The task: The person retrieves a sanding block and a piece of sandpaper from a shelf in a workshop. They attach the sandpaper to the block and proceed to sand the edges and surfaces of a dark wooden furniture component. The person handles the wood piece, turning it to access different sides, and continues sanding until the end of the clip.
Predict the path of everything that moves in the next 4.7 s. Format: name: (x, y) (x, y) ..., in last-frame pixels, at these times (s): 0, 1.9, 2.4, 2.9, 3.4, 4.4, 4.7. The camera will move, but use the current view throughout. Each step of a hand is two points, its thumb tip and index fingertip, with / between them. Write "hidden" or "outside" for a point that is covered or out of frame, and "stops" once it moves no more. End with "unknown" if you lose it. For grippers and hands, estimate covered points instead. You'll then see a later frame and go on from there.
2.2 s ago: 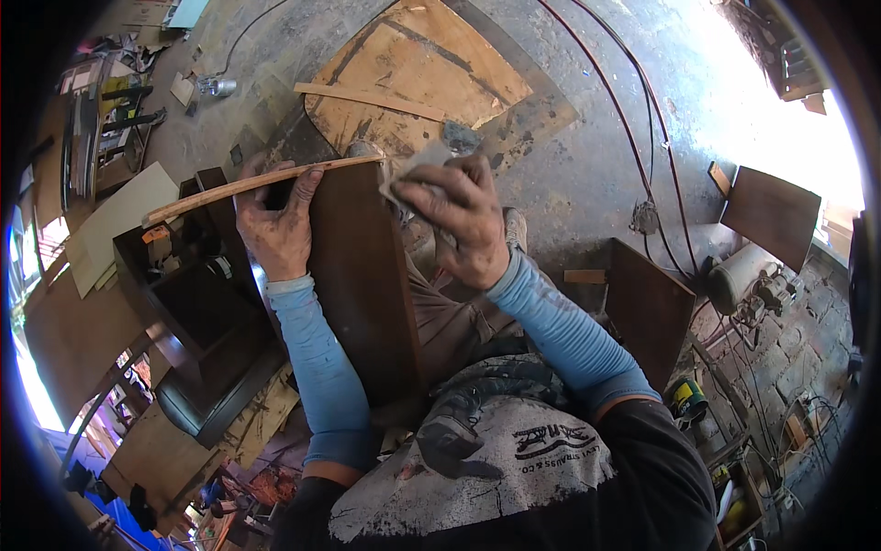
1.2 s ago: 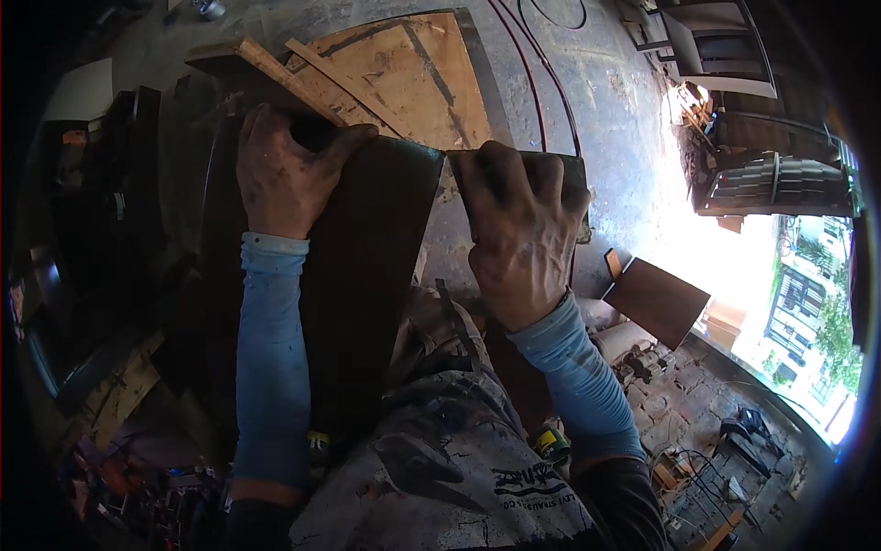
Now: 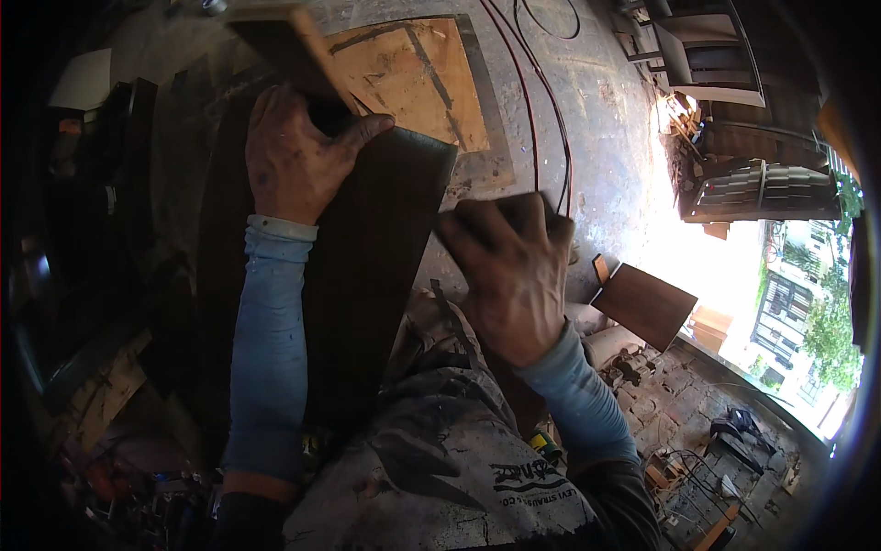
dark wooden panel with strip foot: (347, 269) (324, 261) (327, 264) (325, 261) (337, 271) (311, 260) (307, 257)
sandpaper sheet: (509, 214) (444, 135) (414, 128) (457, 160) (521, 136) (445, 168) (434, 161)
left hand: (389, 125)/(331, 93) (350, 116)/(309, 94) (348, 118)/(303, 88) (350, 118)/(302, 88) (360, 116)/(303, 104) (344, 113)/(295, 92) (334, 109)/(291, 92)
right hand: (493, 258)/(457, 203) (461, 156)/(461, 134) (432, 153)/(431, 140) (442, 193)/(449, 148) (496, 154)/(469, 130) (444, 195)/(449, 144) (430, 206)/(434, 150)

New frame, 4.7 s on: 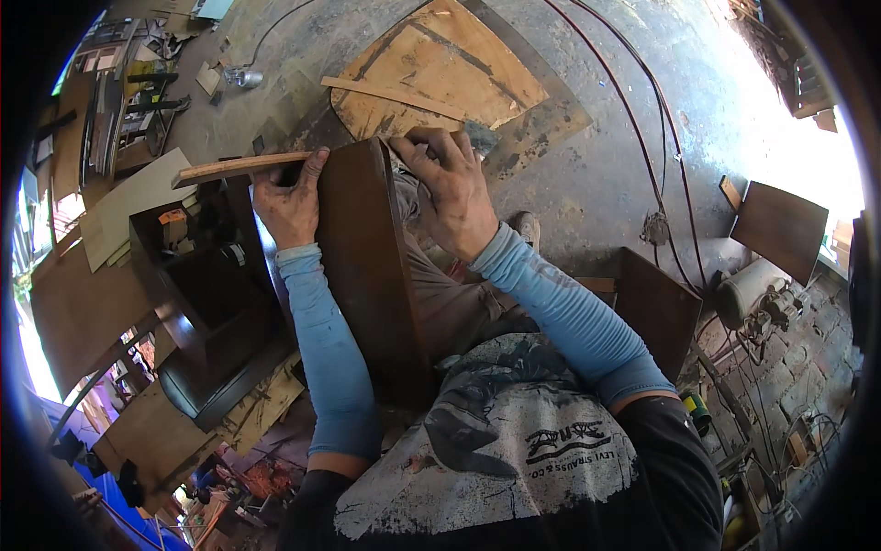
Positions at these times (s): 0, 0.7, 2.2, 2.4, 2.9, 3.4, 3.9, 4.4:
dark wooden panel with strip foot: (355, 264) (357, 269) (352, 285) (356, 301) (258, 388) (188, 359) (218, 289) (237, 251)
sandpaper sheet: (410, 152) (449, 162) (479, 331) (462, 321) (544, 262) (516, 279) (483, 305) (384, 229)
left hand: (322, 149)/(292, 151) (325, 148)/(290, 149) (369, 354)/(333, 343) (358, 382)/(369, 356) (279, 457)/(273, 428) (202, 397)/(198, 382) (214, 297)/(212, 294) (235, 245)/(232, 248)
right hand: (431, 190)/(401, 144) (461, 180)/(445, 145) (398, 306)/(404, 287) (404, 317)/(421, 293) (498, 248)/(509, 244) (490, 260)/(503, 265) (462, 286)/(477, 285) (371, 216)/(378, 206)

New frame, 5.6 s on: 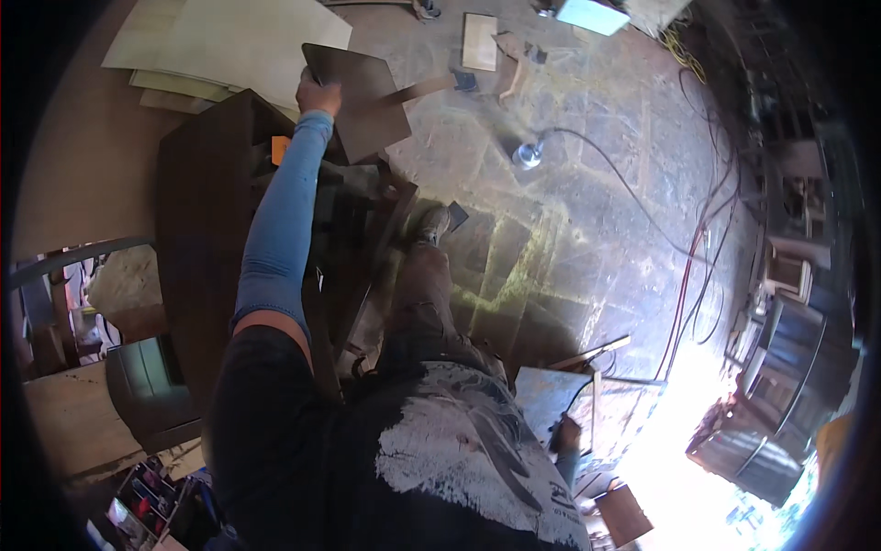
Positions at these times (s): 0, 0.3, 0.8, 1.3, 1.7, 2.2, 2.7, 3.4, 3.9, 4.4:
dark wooden panel with strip foot: (362, 102) (367, 129) (197, 432) outside (261, 546) (246, 487) (264, 445) (297, 421) (311, 414) (299, 421)
sandpaper sheet: (557, 434) (588, 375) (631, 247) (582, 331) (516, 427) (498, 460) (519, 520) (501, 520) (490, 519) (378, 412)
left hand: (335, 80)/(323, 65) (350, 123)/(335, 112) (191, 484)/(169, 482) outside outside (249, 495)/(231, 489) (269, 453)/(252, 445) (293, 429)/(283, 417) (308, 425)/(299, 417) (299, 432)/(294, 426)
right hand: (557, 414)/(555, 419) (565, 378)/(566, 382) (606, 220)/(609, 218) (559, 327)/(568, 323) (484, 419)/(495, 406) (469, 445)/(480, 433) (500, 501)/(513, 494) (483, 498)/(497, 492) (473, 499)/(485, 490) (365, 406)/(363, 390)

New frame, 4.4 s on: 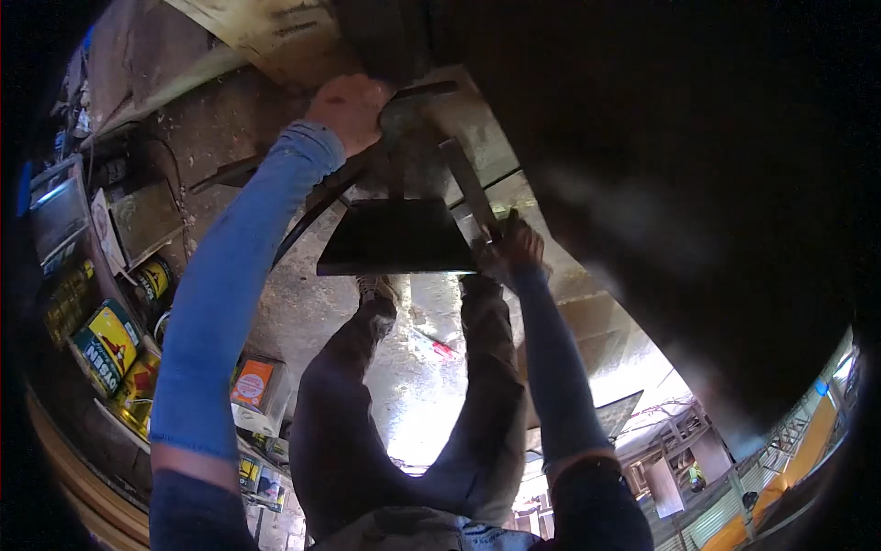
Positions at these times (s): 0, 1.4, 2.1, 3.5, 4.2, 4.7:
dark wooden panel with strip foot: (417, 110) (425, 101) (422, 109) (402, 106) (343, 154) (417, 188)
sandpaper sheet: (493, 262) (510, 317) (537, 349) (529, 361) (522, 367) (523, 371)
dark wooden panel with strip foot: (396, 238) (375, 242) (443, 253) (435, 275) (434, 280) (436, 286)
narrow dark wooden piece with strip foot: (469, 186) (509, 179) (509, 179) (509, 179) (509, 179) hidden
left hand: (374, 122)/(378, 99) (391, 117)/(397, 102) (386, 120)/(397, 94) (327, 137)/(337, 108) (236, 207)/(269, 145) (334, 218)/(381, 179)
right hand: (489, 233)/(514, 214) (435, 292)/(436, 270) (510, 302)/(516, 280) (477, 338)/(483, 312) (474, 346)/(477, 325) (473, 343)/(480, 321)

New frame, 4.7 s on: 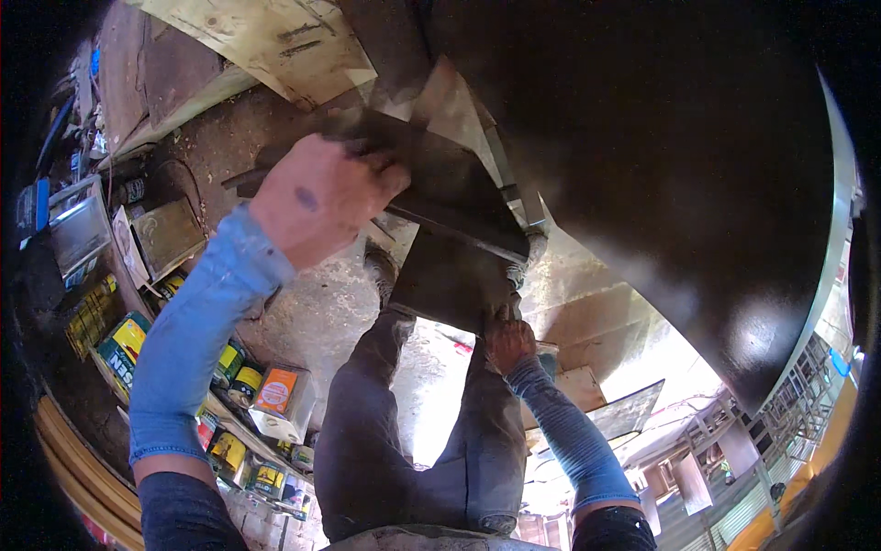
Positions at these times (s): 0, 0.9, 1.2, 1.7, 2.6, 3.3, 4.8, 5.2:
dark wooden panel with strip foot: (420, 179) (492, 161) (379, 125) (379, 125) (379, 125) hidden hidden hidden
sandpaper sheet: (540, 361) (533, 339) (514, 317) (372, 243) (456, 198) (519, 365) (609, 386) (544, 354)
dark wooden panel with strip foot: (452, 282) (428, 249) (438, 232) (444, 236) (453, 243) stops
dark wooden panel with strip foot: (314, 241) (314, 241) (314, 241) (332, 227) (363, 229) (362, 260) stops
dark wooden panel with strip foot: (248, 179) (248, 179) (248, 179) (248, 179) (330, 163) (339, 180) stops
large curved dark wooden cabinet: (661, 165) (661, 165) (661, 165) (661, 165) (661, 165) (661, 165) outside (622, 48)
left hand: (348, 211)/(388, 173) (466, 146)/(488, 134) (421, 131)/(427, 104) (314, 273)/(309, 248) (358, 264)/(360, 238) unknown
right hand: (490, 336)/(496, 314) (475, 310)/(485, 283) (469, 281)/(488, 264) (347, 215)/(347, 152) (415, 159)/(417, 122) (531, 333)/(515, 328) (593, 325)/(692, 257) (597, 260)/(627, 236)

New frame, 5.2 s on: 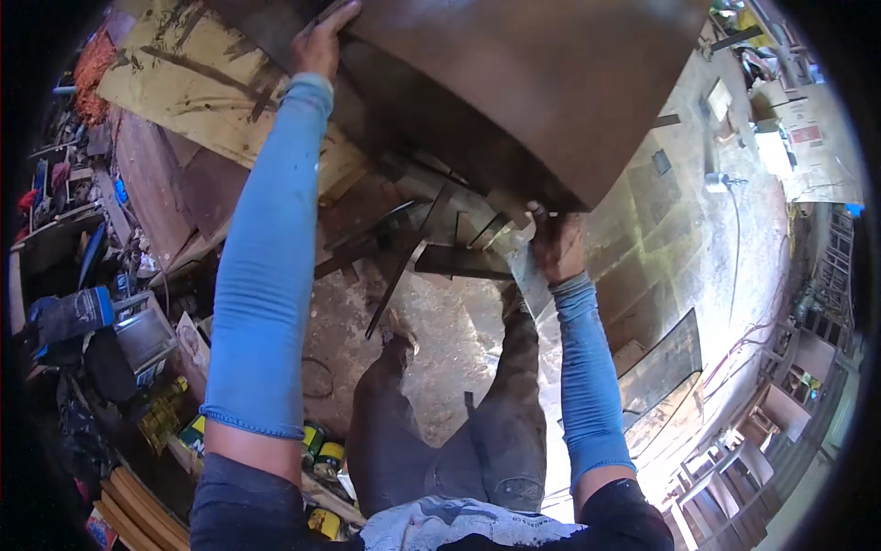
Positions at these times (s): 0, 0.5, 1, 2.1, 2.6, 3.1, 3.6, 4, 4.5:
sandpaper sheet: (529, 273) (555, 263) (511, 255) (642, 384) hidden hidden hidden hidden hidden
large curved dark wooden cabinet: (516, 76) (498, 93) (454, 38) (442, 27) stops
left hand: (340, 12)/(342, 1) (347, 9)/outside (276, 9)/(284, 6) (289, 31)/(293, 3) (191, 101)/(188, 120) (266, 78)/(236, 103) (331, 14)/(298, 31) (352, 6)/(321, 20) (382, 2)/(359, 12)
right hand: (528, 204)/(540, 184) (564, 216)/(561, 202) (506, 215)/(516, 178) (668, 379)/(673, 380) (592, 109)/(588, 109) (556, 69)/(546, 73) (552, 64)/(556, 65) (557, 56)/(552, 58) (610, 90)/(609, 92)

